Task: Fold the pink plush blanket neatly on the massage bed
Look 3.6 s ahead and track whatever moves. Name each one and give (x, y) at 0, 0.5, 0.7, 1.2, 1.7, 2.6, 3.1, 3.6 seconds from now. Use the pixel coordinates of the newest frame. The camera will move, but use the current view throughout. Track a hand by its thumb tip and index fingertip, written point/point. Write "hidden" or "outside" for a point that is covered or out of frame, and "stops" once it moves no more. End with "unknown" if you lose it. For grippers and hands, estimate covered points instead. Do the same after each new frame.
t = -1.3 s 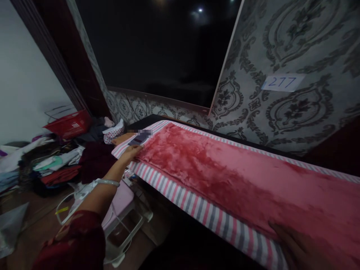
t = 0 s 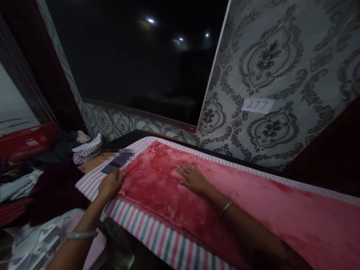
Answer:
pink plush blanket: (236, 202) (228, 193) (224, 188) (208, 183) (201, 179) (242, 203) (222, 203) (222, 203)
left hand: (125, 172)/(122, 175) (121, 172)/(122, 176) (122, 174)/(121, 175) (121, 179)/(121, 178) (120, 176)/(117, 176) (122, 172)/(115, 171) (121, 170)/(118, 170) (154, 163)/(151, 156)
right hand: (179, 181)/(176, 169) (182, 155)/(183, 150) (171, 151)/(173, 146) (164, 147)/(163, 144) (157, 145)/(159, 147) (171, 167)/(170, 157) (230, 225)/(228, 204) (237, 196)/(233, 182)

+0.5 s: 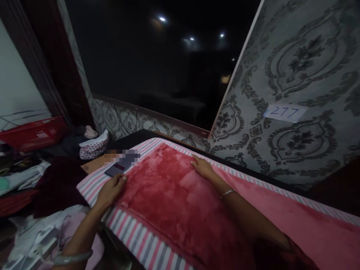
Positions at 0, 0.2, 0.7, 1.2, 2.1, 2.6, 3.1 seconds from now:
pink plush blanket: (242, 210) (237, 203) (216, 192) (208, 187) (256, 222) (231, 218) (231, 218)
left hand: (125, 176)/(126, 180) (126, 178)/(125, 179) (125, 183)/(125, 182) (124, 181)/(120, 180) (126, 177)/(119, 174) (125, 174)/(122, 174) (161, 169)/(158, 161)
right hand: (191, 162)/(192, 155) (179, 156)/(181, 150) (172, 150)/(170, 147) (164, 148)/(165, 149) (179, 174)/(178, 163) (249, 255)/(245, 226) (259, 220)/(253, 200)

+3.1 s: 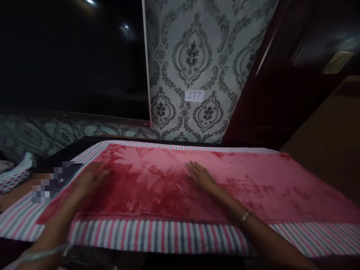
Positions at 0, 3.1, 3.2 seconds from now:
left hand: (106, 172)/(104, 166) (185, 162)/(181, 154) (183, 162)/(180, 155)
right hand: (187, 175)/(185, 165) (248, 158)/(248, 152) (238, 162)/(237, 155)

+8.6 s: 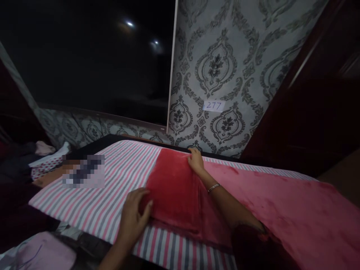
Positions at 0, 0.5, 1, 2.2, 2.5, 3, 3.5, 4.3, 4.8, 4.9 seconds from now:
pink plush blanket: (233, 197) (213, 189) (194, 184) (191, 196) (193, 190) (199, 191) stops
left hand: (152, 202)/(151, 194) (150, 203)/(145, 187) (142, 198)/(140, 180) (149, 203)/(152, 202) (146, 192)/(150, 194) (158, 204)/(158, 187) (142, 195)/(139, 179) (141, 195)/(138, 180) (176, 191)/(179, 180) (188, 198)/(192, 187)
right hand: (189, 157)/(187, 149) (174, 161)/(174, 157) (177, 146)/(176, 143) (167, 157)/(166, 152) (164, 155)/(165, 150) (157, 165)/(162, 157) (149, 170)/(153, 160) (156, 182)/(158, 169) (215, 206)/(212, 190) (240, 212)/(238, 197)

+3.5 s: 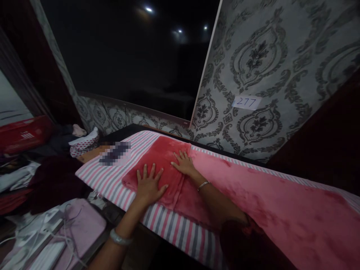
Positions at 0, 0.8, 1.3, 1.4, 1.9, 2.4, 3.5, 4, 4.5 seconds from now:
pink plush blanket: (225, 195) (225, 195) (225, 195) (225, 195) (225, 195) (242, 185) (263, 192) (261, 190) (259, 197)
left hand: (165, 182)/(162, 167) (164, 182)/(161, 168) (198, 184)/(200, 174) (210, 193)/(213, 183) (245, 192)/(245, 181) (277, 208)/(276, 195) (313, 182)/(305, 174) (328, 186)/(326, 180) (339, 169)/(341, 168)
right hand: (171, 160)/(174, 151) (178, 172)/(179, 160) (239, 206)/(236, 189) (267, 217)/(265, 201) outside outside outside outside outside

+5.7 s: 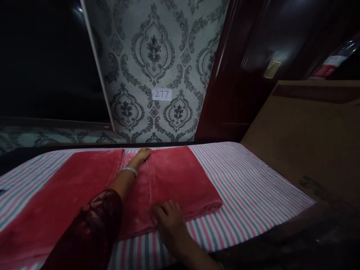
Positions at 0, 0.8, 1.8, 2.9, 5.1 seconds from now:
pink plush blanket: (135, 191) (131, 189) (124, 183) (131, 187) (132, 195)
left hand: (155, 146)/(154, 148) (161, 159)/(153, 149) (170, 178)/(158, 156) (159, 167)/(149, 153) (184, 148)/(181, 150)
right hand: (160, 217)/(152, 212) (155, 215)/(150, 204) (197, 218)/(194, 206) (211, 221)/(208, 208) (236, 209)/(229, 198)

